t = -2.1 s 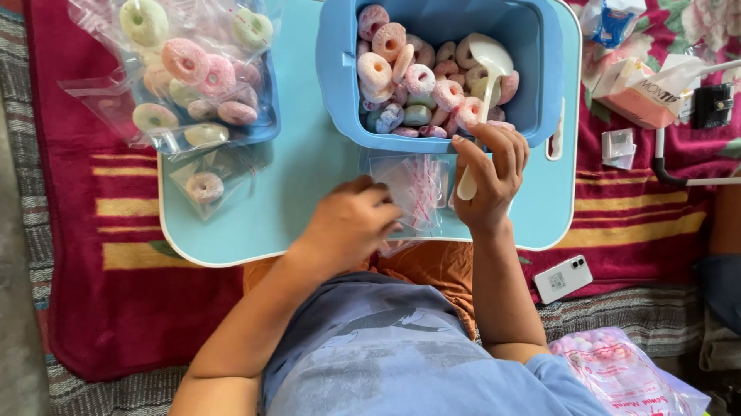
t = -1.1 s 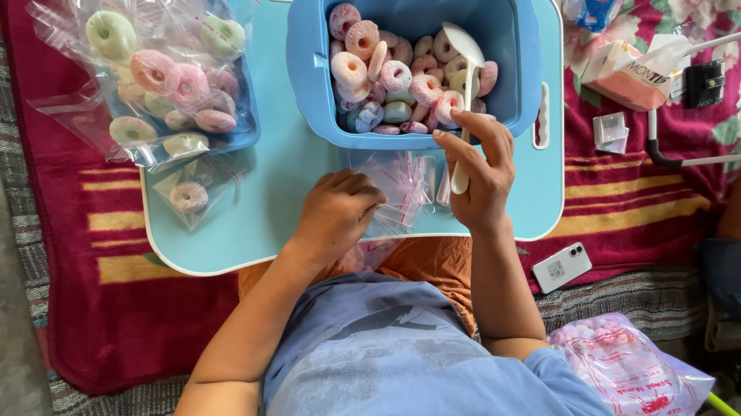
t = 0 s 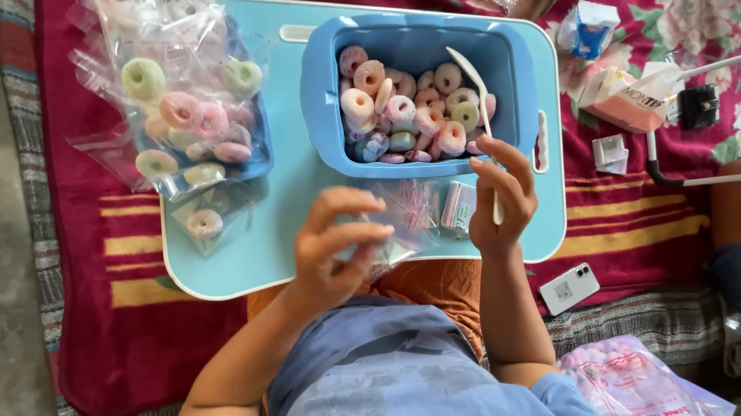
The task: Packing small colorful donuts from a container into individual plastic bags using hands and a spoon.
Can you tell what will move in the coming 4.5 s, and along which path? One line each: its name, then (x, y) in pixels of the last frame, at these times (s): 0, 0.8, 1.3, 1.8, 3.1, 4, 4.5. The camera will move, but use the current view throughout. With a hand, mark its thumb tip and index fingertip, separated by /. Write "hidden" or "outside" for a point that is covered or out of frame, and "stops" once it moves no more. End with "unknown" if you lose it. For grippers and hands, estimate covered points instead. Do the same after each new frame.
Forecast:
white plastic spoon: (485, 124) (528, 141) (507, 145) (491, 143) (456, 163) (477, 159) (470, 148)
small clear plastic bag: (384, 237) (417, 210) (416, 201) (415, 199) (425, 196) (415, 196) (417, 202)
left hand: (383, 237)/(390, 234) (376, 215)/(380, 175) (405, 199)/(400, 196) (406, 195)/(411, 197) (430, 229)/(427, 201) (401, 195)/(411, 197) (409, 211)/(419, 211)
right hand: (490, 170)/(466, 164) (446, 215)/(435, 219) (462, 213)/(463, 201) (445, 192)/(432, 198) (434, 212)/(426, 205) (434, 216)/(435, 198) (426, 206)/(423, 215)

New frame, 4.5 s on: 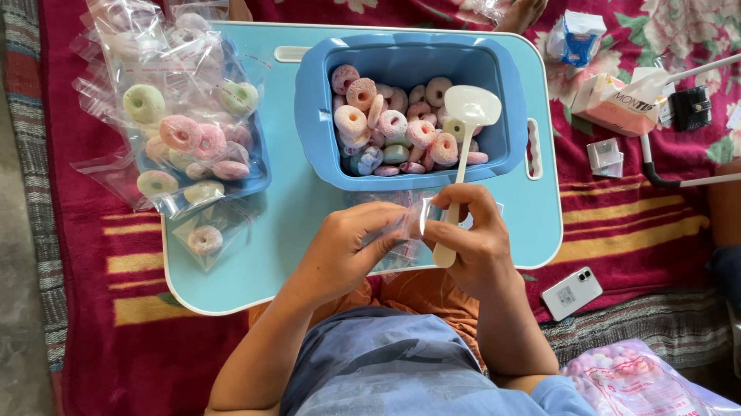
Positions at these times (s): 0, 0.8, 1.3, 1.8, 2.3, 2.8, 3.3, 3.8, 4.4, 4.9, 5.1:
white plastic spoon: (463, 162) (440, 169) (452, 164) (427, 193) (426, 167) (479, 156) (547, 163) (539, 177) (543, 184) (546, 183) (547, 200)
small clear plastic bag: (413, 216) (377, 204) (367, 193) (362, 191) (358, 184) (326, 150) (402, 154) (393, 153) (394, 156) (402, 175) (403, 180)
pale pink speckled donut: (393, 122) (389, 147) (355, 150) (351, 164) (352, 167) (391, 138) (429, 121) (418, 139) (422, 145) (417, 160) (413, 175)
left hand: (405, 225)/(415, 225) (357, 202)/(374, 206) (353, 195)/(368, 198) (347, 195)/(365, 196) (347, 189)/(364, 188) (342, 169)/(350, 164) (396, 172)/(405, 160) (387, 167)/(411, 153) (394, 177)/(410, 177) (395, 188)/(422, 196) (394, 196)/(425, 189)
right hand: (422, 220)/(419, 229) (462, 215)/(457, 182) (534, 182)/(516, 153) (476, 249)/(464, 218) (496, 170)/(475, 150) (582, 176)/(571, 150) (675, 218)/(660, 177) (662, 238)/(653, 199) (670, 248)/(659, 204) (691, 239)/(674, 197) (696, 275)/(686, 230)

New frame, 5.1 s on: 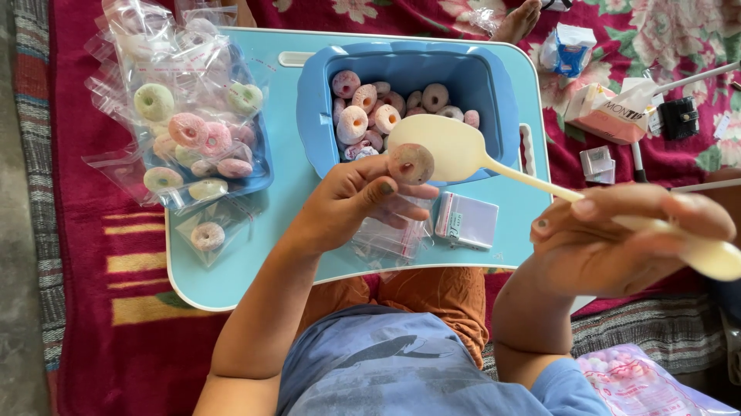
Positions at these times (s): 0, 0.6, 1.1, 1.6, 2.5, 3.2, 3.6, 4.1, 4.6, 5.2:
white plastic spoon: (536, 184) (495, 215) (511, 215) (524, 216) (515, 178) (501, 149) (511, 147) (512, 148) (510, 139) (427, 136)
small clear plastic bag: (401, 172) (390, 169) (390, 186) (381, 189) (219, 212) (240, 220) (252, 225) stops
pale pink speckled donut: (410, 164) (391, 163) (390, 185) (375, 193) (234, 218) (247, 224) (254, 228) stops
small clear plastic bag: hidden hidden hidden hidden hidden hidden hidden (376, 221) (382, 224) (398, 237)
left hand: (392, 182)/(421, 179) (385, 177)/(406, 171) (390, 181)/(415, 165) (382, 191)/(394, 158) (223, 207)/(214, 209) (294, 230)/(277, 218) (387, 245)/(382, 216) (365, 216)/(368, 210) (372, 222)/(378, 218) (389, 231)/(402, 235)
right hand: (674, 248)/(665, 207) (605, 356)/(598, 319) (615, 364)/(606, 326) (628, 342)/(632, 312) (594, 270)/(598, 237) (558, 215)/(554, 183) (569, 201)/(567, 181) (564, 200)/(562, 179) (530, 200)/(534, 187) (408, 254)/(421, 195)

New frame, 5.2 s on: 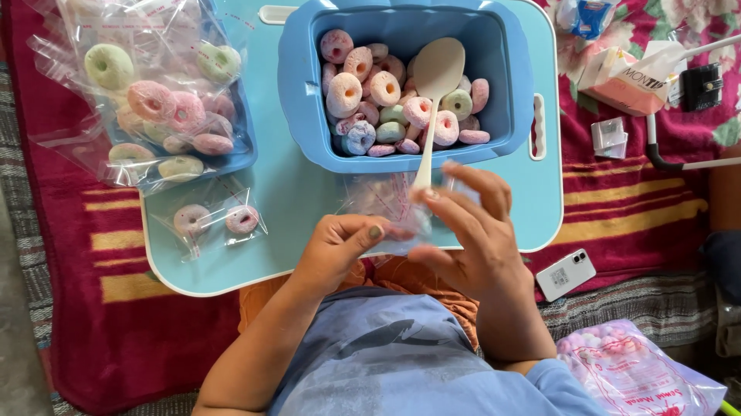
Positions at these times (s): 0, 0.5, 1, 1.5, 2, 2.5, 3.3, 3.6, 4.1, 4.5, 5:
white plastic spoon: (432, 121) (429, 123) (429, 123) (429, 123) (426, 122) (459, 101) (465, 102) (471, 104) (452, 95) (437, 98) (475, 127)
small clear plastic bag: (396, 231) (393, 235) (386, 233) (357, 216) (345, 213) (347, 212) (348, 220) (349, 220) (347, 224) (347, 224) (345, 201)
peach orange donut: (384, 88) (384, 88) (384, 88) (384, 88) (384, 88) (384, 88) (386, 70) (382, 63) (374, 40) (382, 46) (400, 77)
left hand: (386, 226)/(401, 228) (388, 230)/(394, 233) (384, 238)/(380, 234) (339, 222)/(339, 229) (334, 221)/(328, 224) (338, 226)/(334, 232) (342, 233)/(336, 238) (343, 232)/(338, 237) (342, 238)/(335, 244) (340, 239)/(334, 245) (339, 209)/(337, 211)
right hand: (407, 256)/(423, 192) (400, 241)/(416, 196) (383, 251)/(398, 230) (483, 193)/(458, 184) (441, 173)/(449, 158) (503, 142)/(487, 121) (547, 128)/(541, 78) (549, 136)/(553, 92) (507, 138)/(502, 110) (489, 128)/(479, 113) (580, 170)/(574, 154)

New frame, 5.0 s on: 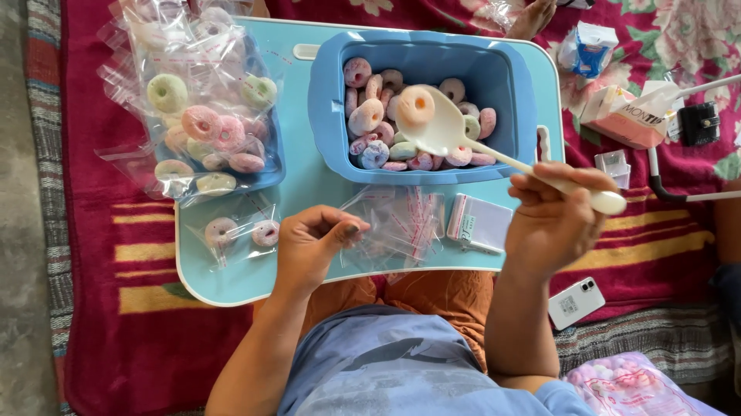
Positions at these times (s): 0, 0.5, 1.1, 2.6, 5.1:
white plastic spoon: (487, 151) (511, 203) (529, 228) (488, 257) (472, 135)
small clear plastic bag: (366, 216) (396, 215) (410, 225) (397, 226) (145, 190)
peach orange donut: (416, 106) (406, 171) (418, 209) (395, 223) (167, 202)
left hand: (360, 223)/(357, 225) (389, 222)/(394, 219) (399, 226)/(406, 213) (396, 218)/(403, 191) (156, 199)/(133, 196)
right hand: (585, 192)/(579, 178) (616, 235)/(609, 220) (662, 308)/(636, 291) (588, 337)/(582, 341) unknown

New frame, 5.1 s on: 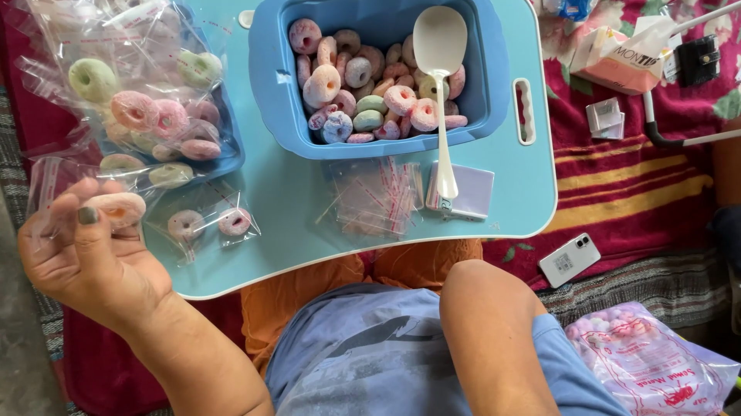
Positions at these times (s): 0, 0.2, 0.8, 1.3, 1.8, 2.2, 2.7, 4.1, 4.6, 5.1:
small clear plastic bag: (87, 199) (122, 200) (192, 187) stops
peach orange donut: (115, 209) (144, 210) (206, 188) stops
small clear plastic bag: hidden hidden hidden (362, 212) (355, 206) (363, 217) (371, 224) (358, 243) (365, 210) (379, 224)
left hand: (98, 208)/(73, 207) (130, 198)/(115, 201) (139, 200)/(81, 182) (369, 237)/(368, 218) (357, 213)/(361, 208) (358, 227)/(361, 222) (360, 226)/(368, 220) (345, 218)/(347, 217) (354, 215)/(355, 217) (377, 225)/(377, 226)

